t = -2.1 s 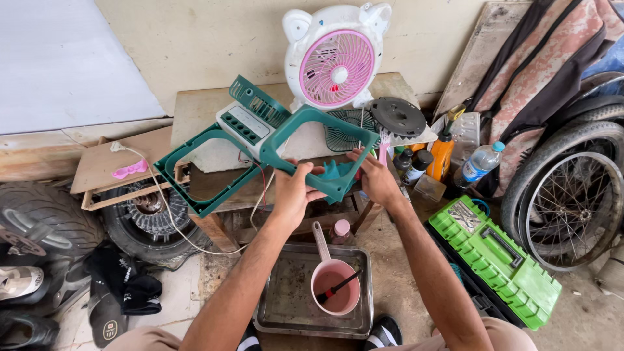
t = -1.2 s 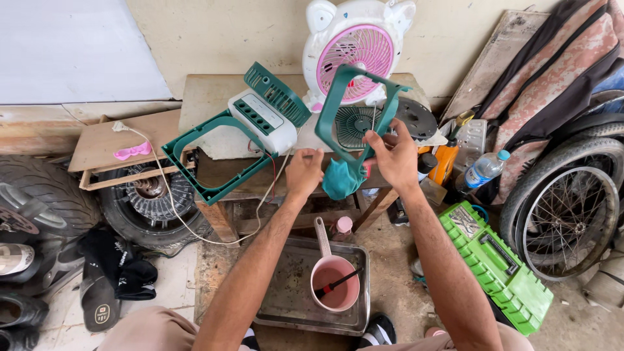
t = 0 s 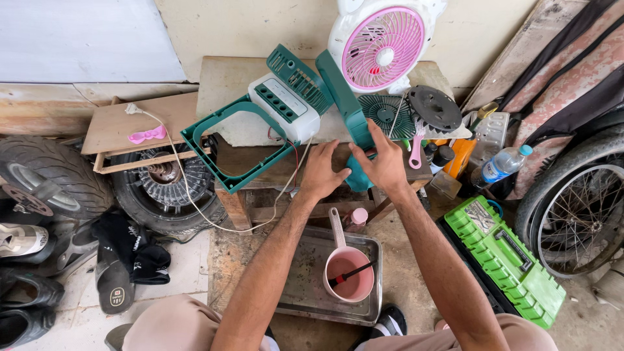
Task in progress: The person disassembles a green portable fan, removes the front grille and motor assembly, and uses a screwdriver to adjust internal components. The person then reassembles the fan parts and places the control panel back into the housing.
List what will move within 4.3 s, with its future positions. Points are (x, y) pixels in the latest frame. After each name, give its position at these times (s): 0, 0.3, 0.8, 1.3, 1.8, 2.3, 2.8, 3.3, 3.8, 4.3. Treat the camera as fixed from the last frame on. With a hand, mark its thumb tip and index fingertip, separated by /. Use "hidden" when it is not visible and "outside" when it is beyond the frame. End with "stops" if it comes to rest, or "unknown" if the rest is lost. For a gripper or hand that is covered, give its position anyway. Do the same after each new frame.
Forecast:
green square fan frame: (345, 99) (352, 93) (342, 97) (351, 92) (350, 94) (348, 96) (345, 100) (409, 88) (425, 115) (411, 117)
left hand: (349, 173)/(336, 141) (348, 173)/(337, 142) (347, 172)/(337, 141) (347, 172)/(337, 141) (347, 172)/(337, 142) (347, 171)/(341, 151) (347, 171)/(342, 156) (349, 166)/(345, 152) (369, 166)/(366, 150) (338, 146)/(333, 136)
right hand: (353, 146)/(370, 117) (358, 141)/(375, 113) (357, 143)/(368, 113) (363, 138)/(378, 110) (364, 137)/(377, 108) (364, 139)/(376, 109) (359, 144)/(370, 113) (420, 120)/(434, 103) (457, 134)/(442, 135) (434, 138)/(421, 149)

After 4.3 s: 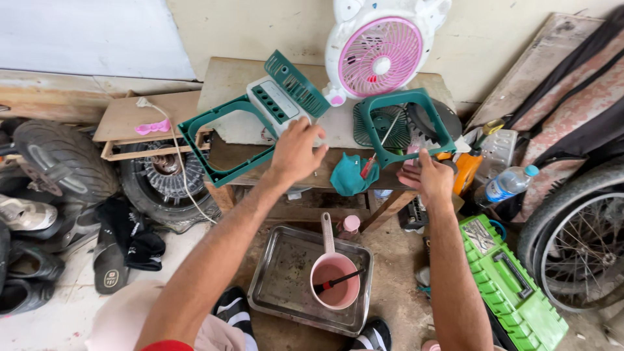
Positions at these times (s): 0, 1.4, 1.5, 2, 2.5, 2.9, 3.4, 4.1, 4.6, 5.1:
green fan housing with white control panel: (242, 133) (252, 120) (252, 120) (240, 114) (237, 119) stops
left hand: (324, 149)/(320, 139) (264, 166)/(261, 153) (264, 165)/(262, 151) (237, 156)/(234, 142) (229, 157)/(230, 142) (283, 147)/(286, 131) (298, 141)/(297, 139) (321, 178)/(325, 172) (312, 175)/(316, 172) (309, 178)/(330, 171)
right hand: (424, 149)/(412, 159) (273, 132)/(273, 131) (271, 130)/(270, 128) (289, 114)/(289, 110) (328, 174)/(322, 170) (335, 157)/(330, 154) (348, 144)/(345, 141) (338, 149)/(336, 139) (332, 170)/(330, 161) (357, 166)/(351, 160)

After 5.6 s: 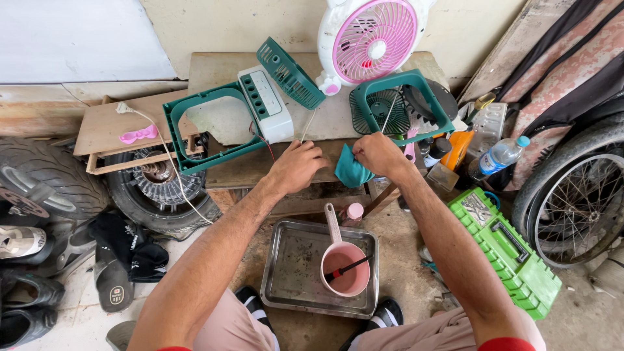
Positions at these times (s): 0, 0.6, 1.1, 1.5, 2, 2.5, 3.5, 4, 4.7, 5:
green fan grille with motor hub: (291, 73) (291, 73) (291, 73) (291, 73) (291, 73) (291, 73) (291, 73) (291, 73) (293, 39) (301, 62)
left hand: (309, 171)/(325, 165) (304, 157)/(313, 152) (308, 133)/(315, 120) (310, 108)/(325, 84) (301, 97)/(305, 82) (303, 103)/(307, 83) (304, 126)/(307, 115) (278, 142)/(284, 130) (275, 121)/(265, 104) (281, 109)/(244, 82)
right hand: (359, 156)/(355, 153) (338, 154)/(334, 148) (335, 115)/(333, 110) (326, 98)/(328, 91) (324, 95)/(327, 93) (324, 101)/(329, 98) (330, 142)/(325, 144) (311, 116)/(312, 92) (315, 80)/(318, 75) (345, 101)/(339, 102)

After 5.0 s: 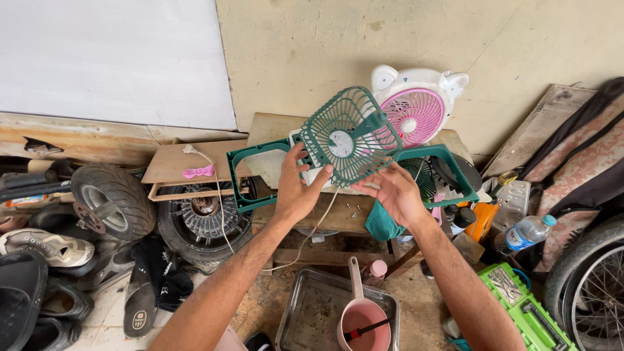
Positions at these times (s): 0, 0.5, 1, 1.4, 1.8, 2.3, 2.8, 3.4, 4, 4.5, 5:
green fan grille with motor hub: (350, 137) (343, 154) (347, 161) (368, 180) (369, 181) (362, 177) (345, 170) (354, 175) (357, 182) (352, 181) (345, 177)
long red-handled screwdriver: (417, 175) (417, 175) (417, 175) (417, 175) (417, 193) (422, 178) (422, 175) (473, 167) (437, 185) (435, 184) (422, 183)
left hand: (329, 171)/(300, 147) (310, 167)/(320, 144) (336, 183)/(333, 162) (357, 190)/(355, 178) (356, 186)/(354, 177) (347, 179)/(346, 172) (332, 174)/(330, 169) (342, 178)/(338, 172) (346, 181)/(340, 172) (344, 181)/(335, 173) (343, 184)/(328, 170)
right hand: (384, 171)/(379, 171) (365, 198)/(367, 186) (383, 195)/(380, 185) (423, 199)/(421, 194) (410, 227)/(398, 216) (406, 205)/(401, 200) (408, 192)/(410, 183) (477, 168)/(502, 163) (458, 186)/(473, 182) (456, 185)/(473, 182) (448, 181)/(450, 182)

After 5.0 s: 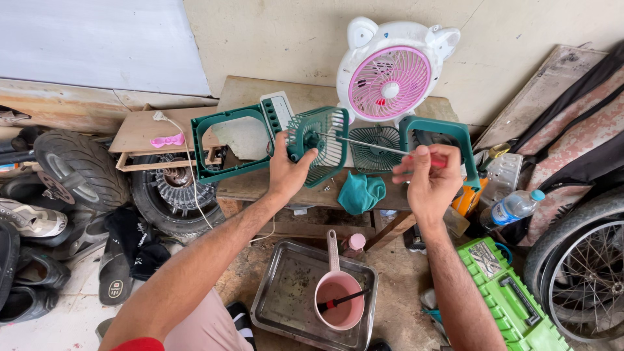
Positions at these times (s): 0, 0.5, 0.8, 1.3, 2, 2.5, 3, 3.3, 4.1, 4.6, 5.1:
green fan grille with motor hub: (318, 145) (303, 135) (304, 140) (299, 138) (298, 143) (307, 146) (305, 151) (304, 150) (309, 147) (313, 149) (324, 155)
long red-handled screwdriver: (392, 150) (377, 146) (374, 148) (370, 158) (364, 156) (353, 168) (354, 170) (351, 170) (374, 167) (370, 167) (393, 168)
left hand: (314, 152)/(298, 137) (298, 147)/(278, 124) (299, 152)/(281, 130) (290, 150)/(274, 126) (287, 151)/(275, 127) (300, 154)/(285, 128) (297, 157)/(287, 132) (296, 157)/(286, 132) (300, 152)/(287, 127) (307, 154)/(292, 132) (318, 162)/(304, 137)
right hand: (422, 149)/(425, 150) (404, 157)/(408, 158) (401, 158)/(406, 159) (390, 168)/(387, 163) (405, 178)/(387, 157) (379, 186)/(370, 169) (374, 190)/(361, 167) (384, 195)/(359, 169) (378, 178)/(385, 180) (377, 175)/(385, 177) (387, 174)/(384, 174)

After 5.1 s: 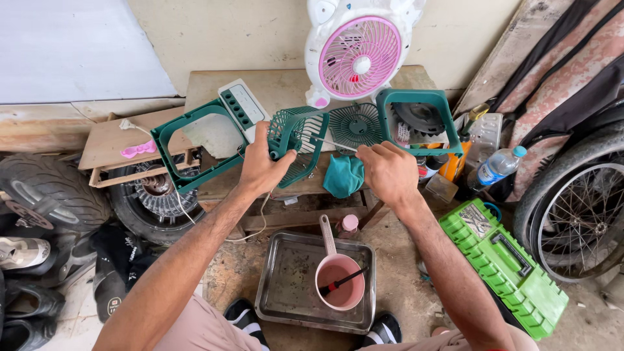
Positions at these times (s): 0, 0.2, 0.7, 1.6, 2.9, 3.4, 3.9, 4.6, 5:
green fan grille with motor hub: (297, 144) (298, 142) (300, 138) (308, 145) (310, 149) (311, 150) (318, 163) (321, 173) (322, 170)
long red-handled screwdriver: (361, 152) (364, 152) (367, 159) (382, 156) (380, 171) (384, 171) (353, 159) (351, 163) (350, 163)
left hand: (292, 152)/(274, 128) (292, 149)/(274, 125) (293, 149)/(273, 124) (303, 149)/(282, 130) (302, 155)/(284, 138) (298, 151)/(286, 141) (310, 161)/(295, 150) (319, 173)/(302, 155) (322, 177)/(301, 152)
right hand: (364, 156)/(361, 156) (368, 159)/(360, 151) (349, 159)/(353, 149) (351, 150)/(350, 141) (337, 153)/(337, 151) (338, 154)/(337, 150) (325, 153)/(331, 153) (322, 159)/(325, 155) (324, 155)/(324, 155)

